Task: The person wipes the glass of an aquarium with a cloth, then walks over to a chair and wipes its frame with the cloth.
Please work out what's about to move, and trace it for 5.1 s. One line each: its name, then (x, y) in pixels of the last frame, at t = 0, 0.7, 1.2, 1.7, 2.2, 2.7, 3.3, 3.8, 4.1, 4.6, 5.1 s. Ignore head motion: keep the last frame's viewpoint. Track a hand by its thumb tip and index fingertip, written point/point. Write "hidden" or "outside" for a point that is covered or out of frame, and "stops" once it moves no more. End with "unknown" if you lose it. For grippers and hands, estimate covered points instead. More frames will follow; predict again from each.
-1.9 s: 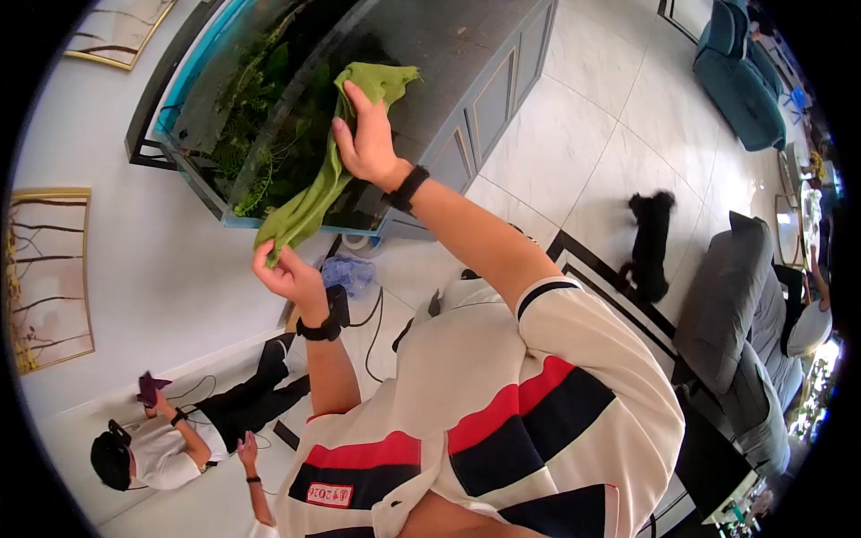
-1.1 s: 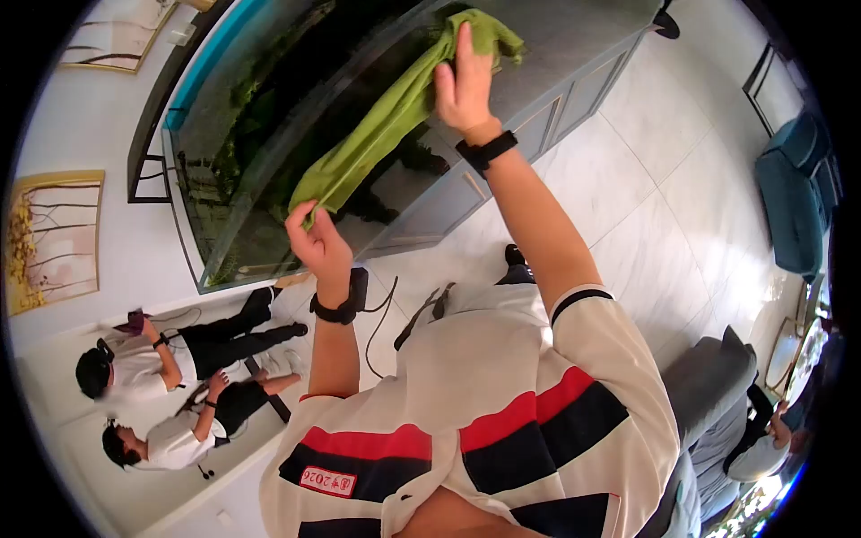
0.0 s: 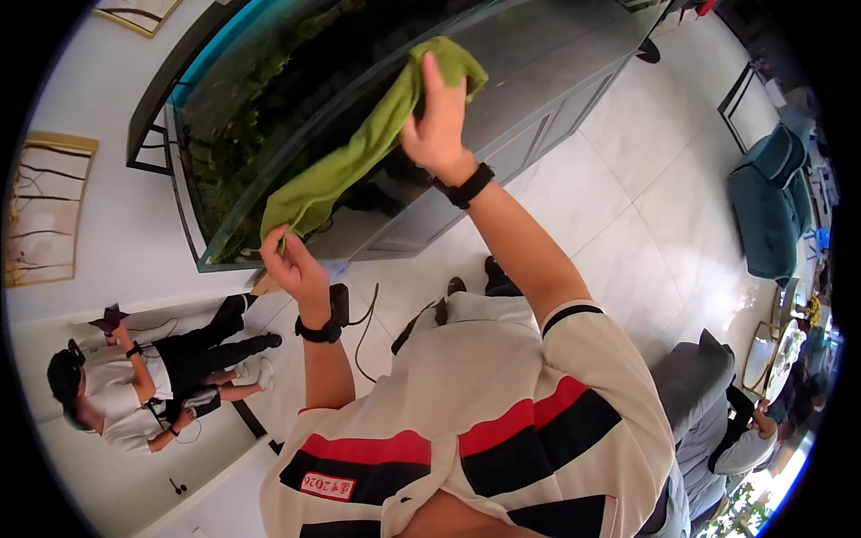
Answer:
green cloth: (373, 140) (363, 154) (358, 166) (450, 80) (559, 23) (556, 20) (476, 46) (553, 15) outside outside outside
left hand: (290, 237)/(281, 227) (287, 228)/(282, 216) (289, 227)/(285, 214) (355, 165)/(346, 156) (496, 63)/(479, 58) (505, 56)/(492, 50) (434, 76)/(420, 65) (524, 28)/(516, 18) (589, 4)/outside outside (644, 4)/outside
right hand: (403, 108)/(425, 55) (393, 117)/(409, 67) (374, 148)/(368, 103) (468, 54)/(495, 8) (567, 7)/outside (564, 7)/outside (473, 57)/(470, 19) (542, 18)/outside outside outside outside

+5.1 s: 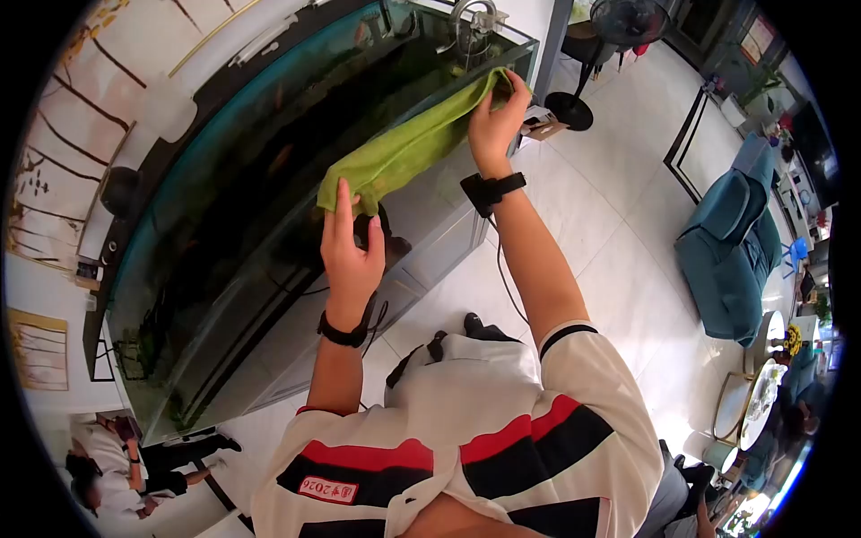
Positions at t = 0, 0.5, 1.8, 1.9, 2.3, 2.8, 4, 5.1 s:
green cloth: (406, 147) (373, 183) (478, 98) (473, 112) (469, 150) (475, 118) (440, 152) (351, 210)
left hand: (373, 217)/(343, 177) (330, 254)/(292, 227) (450, 147)/(438, 110) (447, 156)/(436, 120) (458, 173)/(457, 144) (442, 159)/(429, 129) (402, 209)/(395, 174) (303, 294)/(281, 275)
right hand: (488, 92)/(507, 73) (400, 141)/(426, 101) (505, 77)/(525, 57) (503, 91)/(513, 74) (490, 151)/(500, 132) (493, 103)/(509, 80) (455, 140)/(489, 116) (370, 186)/(383, 147)

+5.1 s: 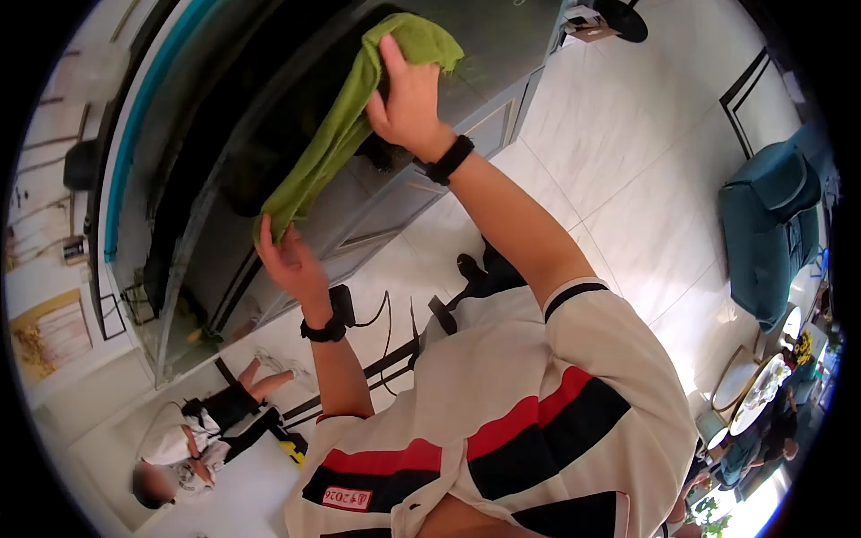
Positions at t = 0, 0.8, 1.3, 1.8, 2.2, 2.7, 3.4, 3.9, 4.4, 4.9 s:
green cloth: (343, 125) (455, 109) (372, 122) (218, 269) (223, 291) (219, 271) (342, 162) (362, 165) (236, 242) (204, 310)
left hand: (292, 232)/(263, 213) (422, 140)/(421, 110) (309, 210)/(297, 180) (207, 326)/(191, 318) (200, 329)/(195, 324) (200, 313)/(186, 309) (297, 226)/(288, 207) (312, 221)/(306, 195) (215, 305)/(192, 298) (199, 347)/(182, 346)
right hand: (368, 91)/(380, 39) (483, 103)/(510, 87) (435, 67)/(477, 40) (234, 239)/(217, 220) (242, 221)/(237, 214) (231, 219)/(220, 194) (407, 104)/(441, 76) (416, 129)/(450, 103) (258, 188)/(266, 145) (206, 295)/(184, 284)

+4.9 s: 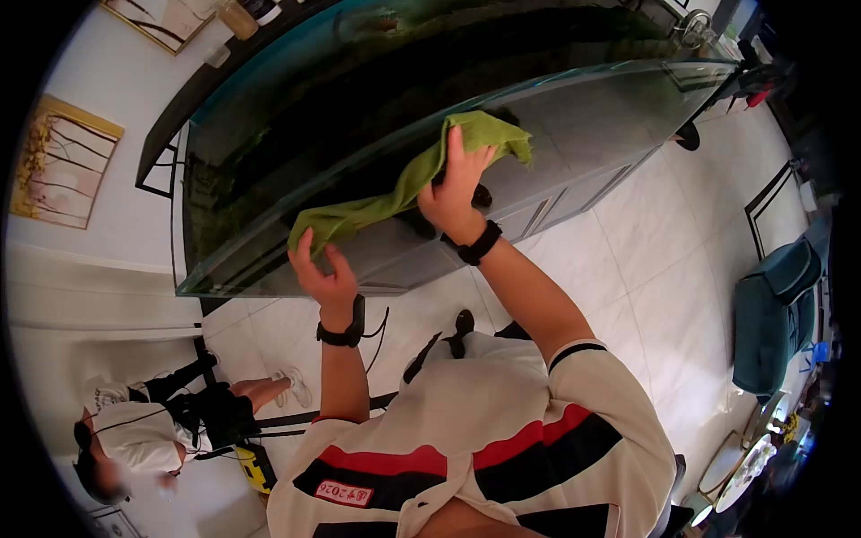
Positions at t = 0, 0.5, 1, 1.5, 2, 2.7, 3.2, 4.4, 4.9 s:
green cloth: (412, 182) (449, 174) (555, 155) (538, 172) (479, 175) (293, 243) (399, 220) (384, 215) (456, 199)
left hand: (326, 244)/(306, 226) (369, 227)/(359, 203) (503, 187)/(513, 161) (517, 192)/(525, 165) (409, 220)/(410, 188) (267, 288)/(251, 270) (324, 253)/(317, 231) (299, 260)/(286, 238) (391, 231)/(394, 201)
right hand: (422, 169)/(450, 124) (462, 152)/(484, 112) (578, 133)/(615, 125) (559, 175)/(584, 167) (514, 151)/(563, 130) (298, 259)/(278, 234) (419, 202)/(452, 167) (425, 190)/(463, 158) (501, 186)/(536, 170)

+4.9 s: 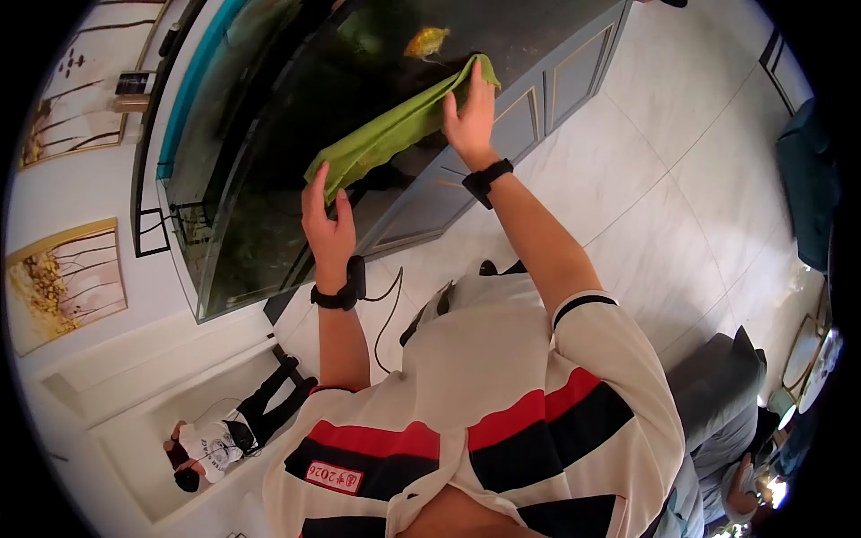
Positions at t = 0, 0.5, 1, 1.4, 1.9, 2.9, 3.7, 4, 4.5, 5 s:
green cloth: (396, 129) (329, 138) (391, 120) (350, 146) (258, 249) (322, 208) (317, 215) (278, 262) (254, 305) (302, 219)
left hand: (338, 191)/(326, 162) (313, 209)/(288, 185) (329, 201)/(311, 172) (306, 223)/(283, 197) (256, 299)/(228, 299) (303, 267)/(282, 254) (298, 273)/(281, 256) (280, 305)/(261, 293) (274, 317)/(246, 314) (310, 259)/(273, 252)
right hand: (450, 94)/(479, 62) (346, 144)/(323, 109) (434, 77)/(465, 39) (363, 97)/(384, 44) (268, 255)/(244, 235) (337, 176)/(334, 138) (330, 178)/(345, 141) (285, 263)/(261, 248) (269, 306)/(239, 308) (309, 197)/(285, 171)

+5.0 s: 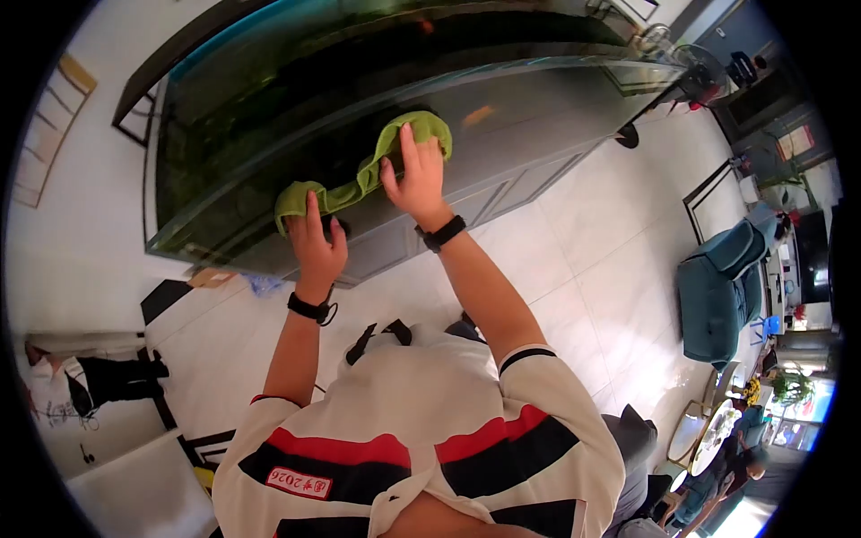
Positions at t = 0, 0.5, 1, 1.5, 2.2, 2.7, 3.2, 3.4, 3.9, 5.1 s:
green cloth: (367, 175) (500, 137) (479, 133) (487, 131) (594, 113) (614, 97) (638, 86) (643, 86) (617, 122) (643, 99)
left hand: (333, 221)/(311, 191) (434, 179)/(437, 144) (387, 177)/(377, 152) (424, 171)/(414, 141) (561, 134)/(567, 107) (582, 122)/(583, 93) (613, 117)/(615, 92) (622, 113)/(625, 90) (620, 118)/(620, 108) (640, 98)/(640, 86)
right hand: (384, 161)/(401, 124) (531, 132)/(553, 104) (531, 108)/(545, 91) (508, 121)/(542, 94) (601, 102)/(626, 88) (617, 86)/(642, 75) (652, 78)/(669, 74) (657, 77)/(669, 72) (615, 125)/(613, 116) (645, 86)/(633, 75)

